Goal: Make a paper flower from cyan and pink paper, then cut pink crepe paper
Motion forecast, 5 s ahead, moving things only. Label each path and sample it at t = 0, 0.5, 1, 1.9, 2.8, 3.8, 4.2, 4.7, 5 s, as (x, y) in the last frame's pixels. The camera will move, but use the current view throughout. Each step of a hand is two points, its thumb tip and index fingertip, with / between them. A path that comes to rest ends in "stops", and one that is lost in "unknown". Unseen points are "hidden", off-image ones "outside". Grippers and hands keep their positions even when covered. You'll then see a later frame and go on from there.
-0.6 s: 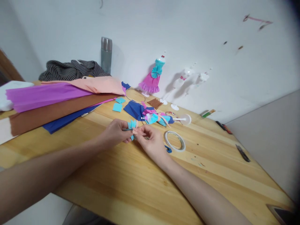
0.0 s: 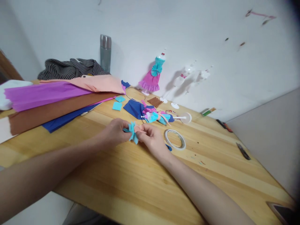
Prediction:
cyan paper flower layer: (133, 133) (132, 130) (133, 129) (130, 123) (133, 127) (129, 122) (127, 120) (131, 130) (132, 130)
pale pink paper flower layer: (138, 129) (139, 129) (140, 130) (145, 122) (146, 119) (135, 125) (135, 121) (136, 126) (136, 132)
left hand: (131, 134)/(129, 139) (135, 131)/(134, 136) (137, 130)/(133, 136) (136, 124)/(133, 128) (139, 129)/(137, 132) (139, 126)/(136, 128) (139, 124)/(138, 128) (136, 127)/(135, 130) (138, 129)/(137, 136)
right hand: (135, 132)/(140, 137) (136, 130)/(139, 135) (137, 128)/(139, 134) (142, 123)/(142, 128) (146, 123)/(144, 126) (136, 132)/(134, 126) (131, 136)/(133, 128) (145, 122)/(140, 118) (137, 128)/(136, 123)

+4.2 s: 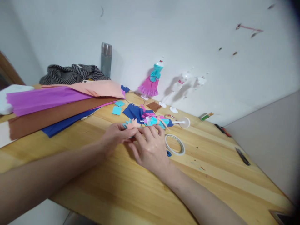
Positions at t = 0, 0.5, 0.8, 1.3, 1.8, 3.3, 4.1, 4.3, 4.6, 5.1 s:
cyan paper flower layer: (127, 125) (131, 135) (132, 135) (132, 133) (132, 129) (134, 137) (135, 139) (135, 141) (135, 145) (136, 134)
pale pink paper flower layer: (134, 126) (135, 131) (136, 137) (135, 137) (134, 137) (135, 142) (136, 147) (135, 150) (134, 146) (133, 141)
left hand: (138, 129)/(138, 133) (135, 132)/(135, 135) (138, 134)/(136, 141) (137, 139)/(135, 143) (136, 135)/(131, 142) (130, 138)/(138, 135) (133, 135)/(134, 129) (131, 135)/(140, 129) (133, 136)/(136, 140) (137, 140)/(131, 142)
right hand: (130, 141)/(132, 133) (144, 127)/(140, 123) (137, 133)/(135, 128) (140, 130)/(137, 127) (142, 134)/(136, 122) (138, 139)/(136, 140) (141, 141)/(137, 143) (142, 143)/(137, 145) (142, 143)/(138, 145) (137, 140)/(135, 134)

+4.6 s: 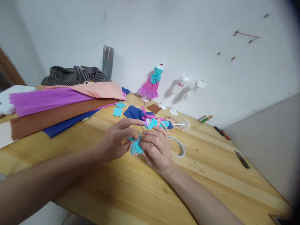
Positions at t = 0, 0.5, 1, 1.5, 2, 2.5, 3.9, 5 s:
cyan paper flower layer: (136, 146) (137, 136) (136, 134) (136, 133) (134, 137) (133, 135) (140, 138) (143, 144)
pale pink paper flower layer: (135, 148) (133, 143) (134, 140) (134, 138) (136, 135) (135, 136) (144, 143) (146, 152)
left hand: (134, 138)/(136, 142) (138, 141)/(132, 144) (132, 142)/(134, 140) (134, 141)/(131, 144) (137, 137)/(132, 139) (135, 140)/(133, 140) (136, 140)/(136, 131) (134, 137)/(134, 145)
right hand: (142, 145)/(138, 147) (137, 142)/(136, 136) (137, 137)/(137, 134) (141, 135)/(140, 125) (136, 136)/(137, 134) (138, 133)/(137, 136) (140, 137)/(143, 139) (146, 146)/(146, 147)

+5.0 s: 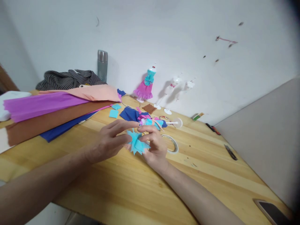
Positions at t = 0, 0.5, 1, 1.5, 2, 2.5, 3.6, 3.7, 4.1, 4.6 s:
cyan paper flower layer: (137, 142) (136, 144) (133, 132) (132, 134) (132, 138) (131, 134) (127, 132) (126, 133) (128, 142) (128, 140)
pale pink paper flower layer: (141, 150) (136, 150) (134, 139) (133, 138) (132, 136) (132, 138) (129, 129) (129, 134) (131, 143) (131, 140)
blue-handled thread snips: (163, 152) (163, 152) (163, 152) (163, 152) (163, 152) (163, 152) (150, 145) (147, 141) (147, 135) (143, 142)
left hand: (129, 137)/(129, 144) (128, 139)/(143, 138) (133, 143)/(129, 138) (134, 137)/(127, 140) (135, 132)/(133, 135) (134, 138)/(128, 138) (128, 132)/(121, 132) (128, 135)/(123, 136) (129, 144)/(126, 143) unknown
right hand: (140, 144)/(140, 145) (139, 144)/(134, 146) (134, 138)/(135, 137) (134, 135)/(136, 137) (135, 133)/(137, 137) (133, 137)/(133, 137) (154, 149)/(153, 146) (153, 145)/(151, 146) (146, 139)/(149, 139) (143, 142)/(147, 149)

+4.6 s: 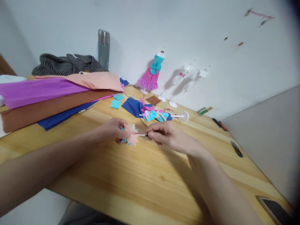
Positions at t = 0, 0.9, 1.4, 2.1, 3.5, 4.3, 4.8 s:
cyan paper flower layer: (130, 132) (130, 127) (129, 119) (131, 117) (128, 128) (128, 126) (133, 124)
pale pink paper flower layer: (133, 132) (133, 127) (131, 123) (132, 123) (130, 127) (130, 129) (132, 131)
blue-handled thread snips: (147, 134) (151, 128) (146, 131) (138, 144) (144, 132) (141, 132) (144, 131)
right hand: (146, 135)/(150, 142) (145, 131)/(149, 134) (137, 131)/(144, 131) (130, 137)/(134, 137) (139, 129)/(141, 132) stops

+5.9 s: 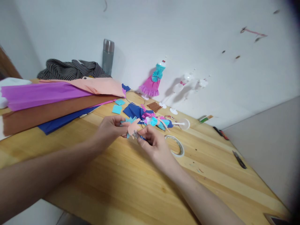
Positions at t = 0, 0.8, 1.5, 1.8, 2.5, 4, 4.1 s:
cyan paper flower layer: (132, 122) (130, 134) (134, 129) (134, 127) stops
pale pink paper flower layer: (133, 128) (132, 132) stops
left hand: (135, 129)/(131, 130) (133, 131)/(129, 138) (134, 132)/(131, 138) (133, 131)/(131, 135) stops
right hand: (138, 138)/(140, 139) (144, 140)/(141, 137) (142, 139)/(138, 138) (137, 136)/(139, 137) (141, 138)/(136, 137) (137, 135)/(138, 136) (138, 136)/(138, 137)

